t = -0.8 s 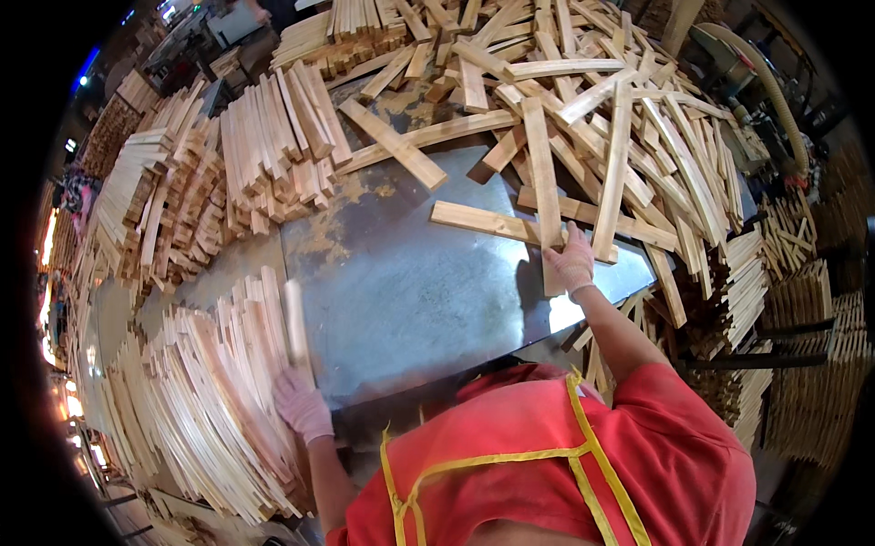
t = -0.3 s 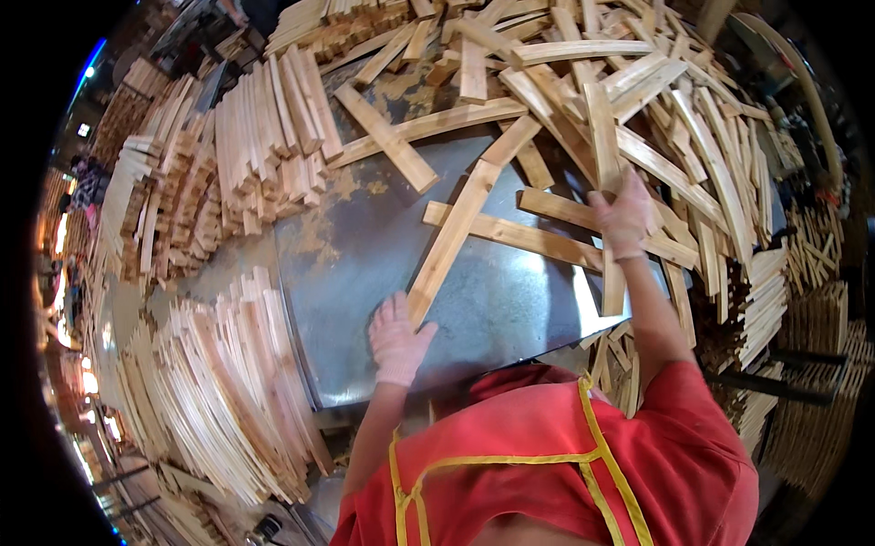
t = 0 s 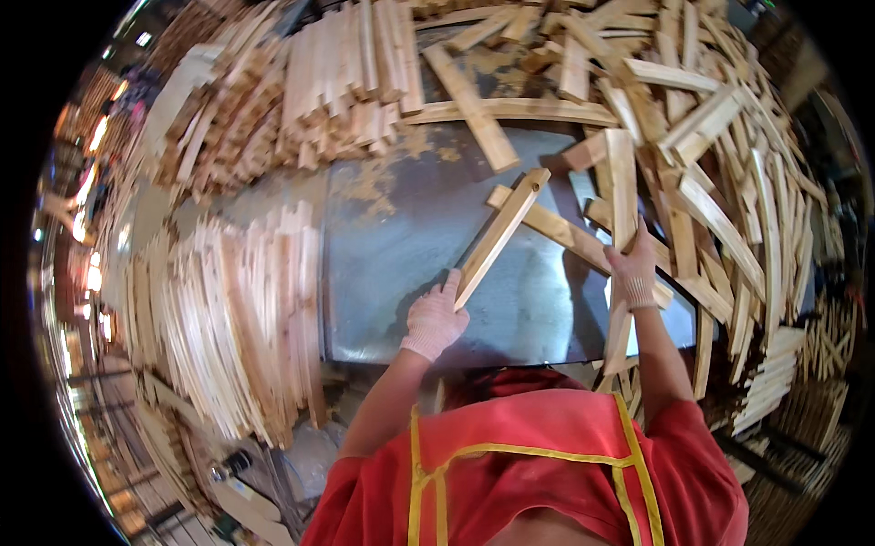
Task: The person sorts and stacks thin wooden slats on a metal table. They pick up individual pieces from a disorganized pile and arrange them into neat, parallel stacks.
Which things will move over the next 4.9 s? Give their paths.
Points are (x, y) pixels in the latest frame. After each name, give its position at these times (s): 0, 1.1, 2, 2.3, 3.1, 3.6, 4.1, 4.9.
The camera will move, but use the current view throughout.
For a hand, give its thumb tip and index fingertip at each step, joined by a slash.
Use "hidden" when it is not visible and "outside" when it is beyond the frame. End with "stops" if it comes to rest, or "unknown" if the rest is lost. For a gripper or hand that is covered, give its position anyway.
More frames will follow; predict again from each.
wooden slat: (500, 239) (309, 324) (309, 324) (309, 324) hidden hidden hidden hidden
wooden slat: (622, 246) (326, 319) (326, 319) (326, 319) hidden hidden hidden hidden
wooden slat: (470, 106) (475, 101) (394, 222) (372, 297) (291, 338) (312, 314) stops
wooden slat: (511, 111) (511, 111) (493, 197) (386, 285) (307, 309) (263, 289) hidden hidden
wooden slat: (577, 243) (577, 243) (577, 243) (577, 243) (577, 243) (577, 243) (533, 249) (481, 293)
wooden slat: hidden hidden hidden hidden (632, 121) (632, 121) (632, 121) (445, 244)
left hand: (459, 312)/(450, 273) (327, 339)/(301, 315) (415, 324)/(390, 304) (399, 384)/(384, 370) (285, 407)/(287, 380) (279, 350)/(266, 339) (311, 337)/(277, 312) (434, 374)/(420, 340)
right hand: (608, 247)/(641, 216) (529, 155)/(551, 131) (525, 238)/(519, 223) (389, 328)/(405, 305) (295, 302)/(301, 286) (410, 288)/(396, 248) (529, 261)/(540, 230) (463, 290)/(480, 259)

